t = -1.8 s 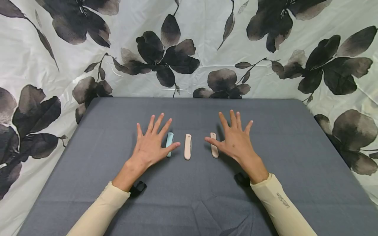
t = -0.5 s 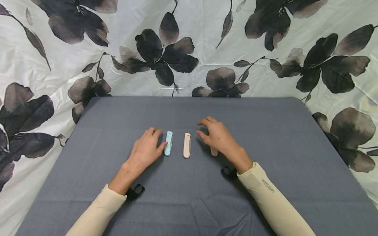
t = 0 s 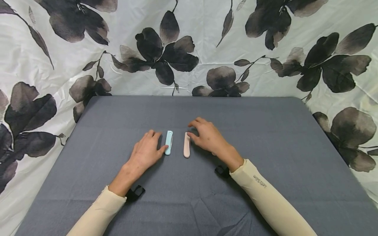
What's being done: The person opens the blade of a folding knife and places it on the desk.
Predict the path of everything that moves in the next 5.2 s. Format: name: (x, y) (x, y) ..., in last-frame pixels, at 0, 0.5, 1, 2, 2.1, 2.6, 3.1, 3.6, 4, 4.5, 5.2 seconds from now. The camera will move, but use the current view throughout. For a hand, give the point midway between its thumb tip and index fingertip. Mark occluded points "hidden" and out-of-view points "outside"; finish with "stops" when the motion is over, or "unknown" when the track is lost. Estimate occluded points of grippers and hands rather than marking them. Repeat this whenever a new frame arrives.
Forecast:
light blue folding knife: (169, 142) (169, 142) (169, 142) (169, 142) (169, 142) (168, 142) (167, 140) (166, 133) (167, 131) (168, 129) (167, 132)
right hand: (192, 130) (186, 129) (181, 128) (175, 130) (174, 130) (173, 133) (173, 131) (173, 124) stops

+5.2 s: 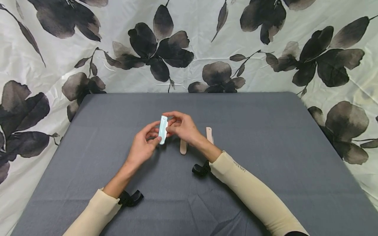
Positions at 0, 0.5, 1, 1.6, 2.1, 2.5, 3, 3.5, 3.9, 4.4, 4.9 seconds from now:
right hand: (168, 123) (169, 122) (169, 121) (169, 120) (171, 121) (172, 123) (175, 124) (176, 126) (177, 127) stops

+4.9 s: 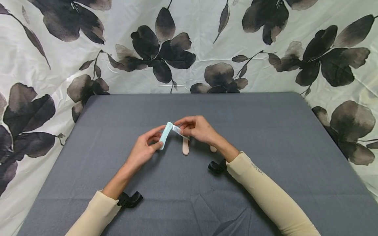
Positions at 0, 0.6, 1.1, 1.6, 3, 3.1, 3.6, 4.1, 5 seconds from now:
light blue folding knife: (166, 134) (165, 134) (165, 136) (166, 138) (165, 143) (165, 144) (166, 145) (166, 149) (166, 151)
left hand: (169, 135) (168, 135) (167, 136) (167, 139) (167, 145) (167, 145) (167, 147) (168, 149) (168, 150)
right hand: (181, 129) (181, 129) (182, 131) (183, 132) (184, 138) (184, 139) (184, 141) (184, 144) (184, 146)

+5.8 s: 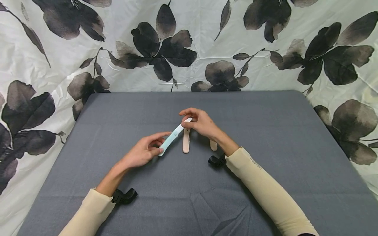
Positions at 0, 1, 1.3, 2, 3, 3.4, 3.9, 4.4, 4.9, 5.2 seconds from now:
light blue folding knife: (170, 140) (167, 142) (167, 142) (163, 139) (162, 141) (162, 140) (162, 140) (162, 141) (164, 136) (164, 136)
right hand: (185, 120) (182, 115) (181, 116) (177, 118) (173, 121) (173, 120) (172, 121) (172, 122) (176, 119) (179, 119)

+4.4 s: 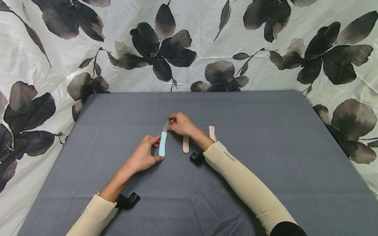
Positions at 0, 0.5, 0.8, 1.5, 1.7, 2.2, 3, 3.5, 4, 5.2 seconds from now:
pale pink folding knife: (186, 143) (186, 143) (186, 143) (186, 143) (186, 143) (186, 143) (186, 141) (186, 143) (184, 138) (184, 133)
left hand: (166, 147) (170, 142) (175, 142) (182, 144) (182, 145) (188, 148) (190, 149) (190, 148) (188, 142) (186, 133)
right hand: (172, 122) (175, 119) (179, 119) (186, 122) (187, 123) (188, 126) (190, 132) (190, 133) (187, 129) (188, 126)

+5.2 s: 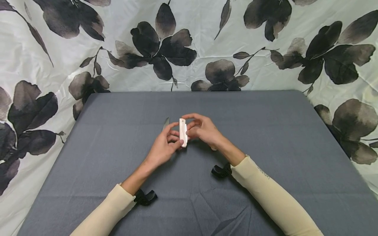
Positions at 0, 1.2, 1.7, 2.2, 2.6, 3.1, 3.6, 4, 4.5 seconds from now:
right hand: (188, 125) (191, 126) (191, 125) (191, 126) (193, 127) (193, 128) (196, 131) stops

